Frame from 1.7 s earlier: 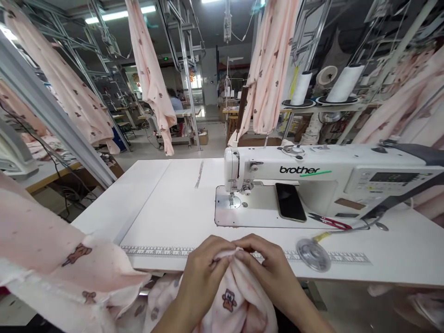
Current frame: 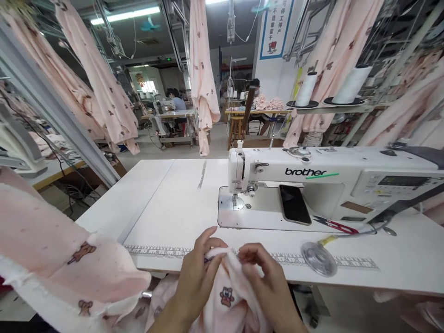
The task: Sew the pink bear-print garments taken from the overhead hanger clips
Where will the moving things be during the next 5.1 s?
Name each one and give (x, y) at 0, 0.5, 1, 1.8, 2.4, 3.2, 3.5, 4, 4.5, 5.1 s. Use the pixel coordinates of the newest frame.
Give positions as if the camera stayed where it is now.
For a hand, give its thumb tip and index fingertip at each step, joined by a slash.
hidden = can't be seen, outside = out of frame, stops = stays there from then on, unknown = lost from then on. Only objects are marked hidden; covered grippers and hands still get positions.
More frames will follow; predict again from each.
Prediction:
pink bear-print garment: (226, 296) (228, 289) (232, 249) (232, 244) (233, 236) (232, 242) (231, 249) (231, 247) (232, 249) (231, 242)
left hand: (219, 251)/(216, 228) (228, 241)/(216, 206) (231, 206)/(228, 193) (233, 199)/(233, 191) (229, 198)/(233, 194) (231, 197)/(233, 194) (230, 196)/(233, 192) stops
right hand: (238, 257)/(235, 254) (238, 241)/(229, 249) (239, 208)/(242, 212) (243, 201)/(243, 203) (243, 200)/(242, 203) (243, 201)/(242, 204) (244, 200)/(244, 203) (243, 199)/(244, 203) (242, 198)/(244, 203) (249, 193)/(248, 198)

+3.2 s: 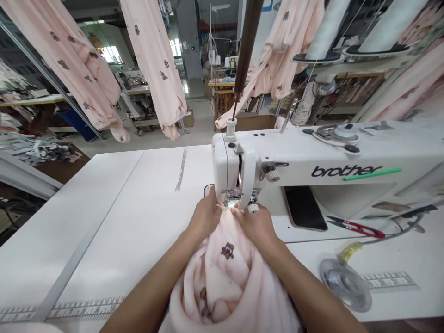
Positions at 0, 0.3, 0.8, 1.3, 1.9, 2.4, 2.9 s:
right hand: (237, 209)/(236, 211) (237, 207)/(237, 209) (236, 205)/(238, 209) (234, 203)/(237, 209) (246, 200)/(243, 205) stops

